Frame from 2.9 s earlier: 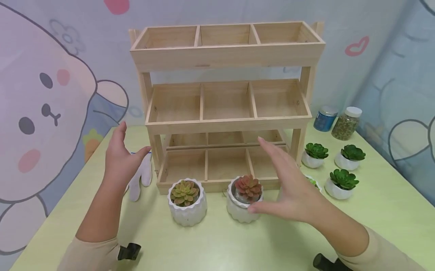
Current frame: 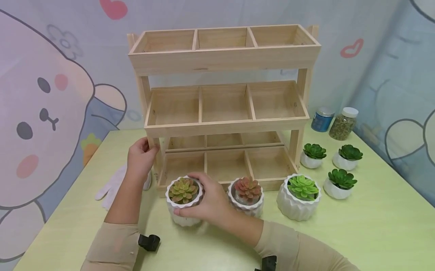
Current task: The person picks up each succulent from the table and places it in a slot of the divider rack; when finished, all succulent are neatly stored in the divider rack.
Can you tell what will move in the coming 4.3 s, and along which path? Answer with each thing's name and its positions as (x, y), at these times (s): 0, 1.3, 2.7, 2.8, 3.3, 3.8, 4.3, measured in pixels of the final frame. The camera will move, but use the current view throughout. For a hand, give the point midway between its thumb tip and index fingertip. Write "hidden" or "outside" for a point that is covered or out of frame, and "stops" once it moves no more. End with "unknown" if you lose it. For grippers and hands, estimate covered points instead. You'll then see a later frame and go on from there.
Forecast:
olive succulent in white scalloped pot: (184, 199) (170, 158) (180, 163) (180, 162) (179, 163) (184, 165) (184, 165)
right hand: (182, 190) (169, 151) (182, 156) (182, 156) (178, 156) (166, 164) (177, 183)

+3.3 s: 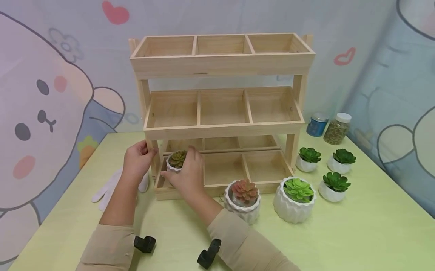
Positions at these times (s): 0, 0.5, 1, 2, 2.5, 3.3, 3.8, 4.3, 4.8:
red succulent in white scalloped pot: (242, 200) (242, 200) (242, 200) (242, 200) (242, 200) (239, 185) (226, 162) (222, 159) (221, 163)
right hand: (176, 158) (164, 166) (176, 184) (239, 192) (238, 193) (233, 177) (222, 155) (216, 153) (217, 155)

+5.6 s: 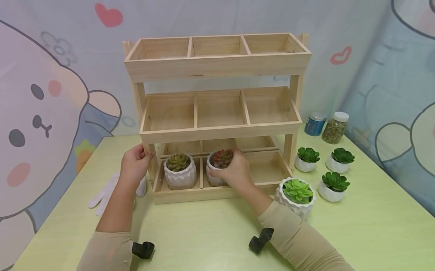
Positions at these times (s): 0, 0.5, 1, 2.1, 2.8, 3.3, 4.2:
right hand: (217, 159) (218, 159) (224, 160) (268, 178) (290, 182) (289, 188) (287, 179)

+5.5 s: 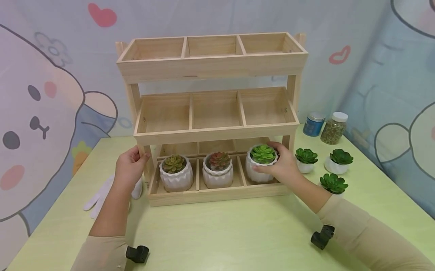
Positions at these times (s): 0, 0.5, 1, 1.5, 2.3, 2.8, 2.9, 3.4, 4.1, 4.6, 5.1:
dark green succulent in small white pot: (332, 187) (332, 187) (332, 187) (332, 187) (332, 187) (332, 187) (333, 188) (332, 188) (328, 185) (297, 191) (258, 207)
right hand: (256, 154) (255, 156) (256, 156) (269, 154) (323, 169) (327, 179) (327, 180) (324, 183) (318, 181) (291, 189) (255, 203)

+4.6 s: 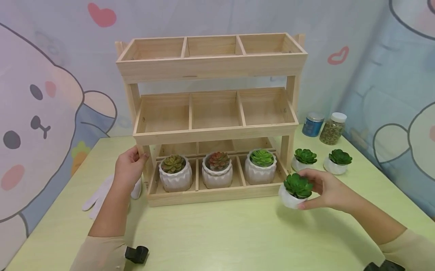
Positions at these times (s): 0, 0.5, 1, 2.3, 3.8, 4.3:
dark green succulent in small white pot: (296, 190) (257, 207) (213, 211) (155, 137) (160, 118) hidden
right hand: (290, 189) (254, 203) (214, 208) (159, 141) (166, 122) unknown

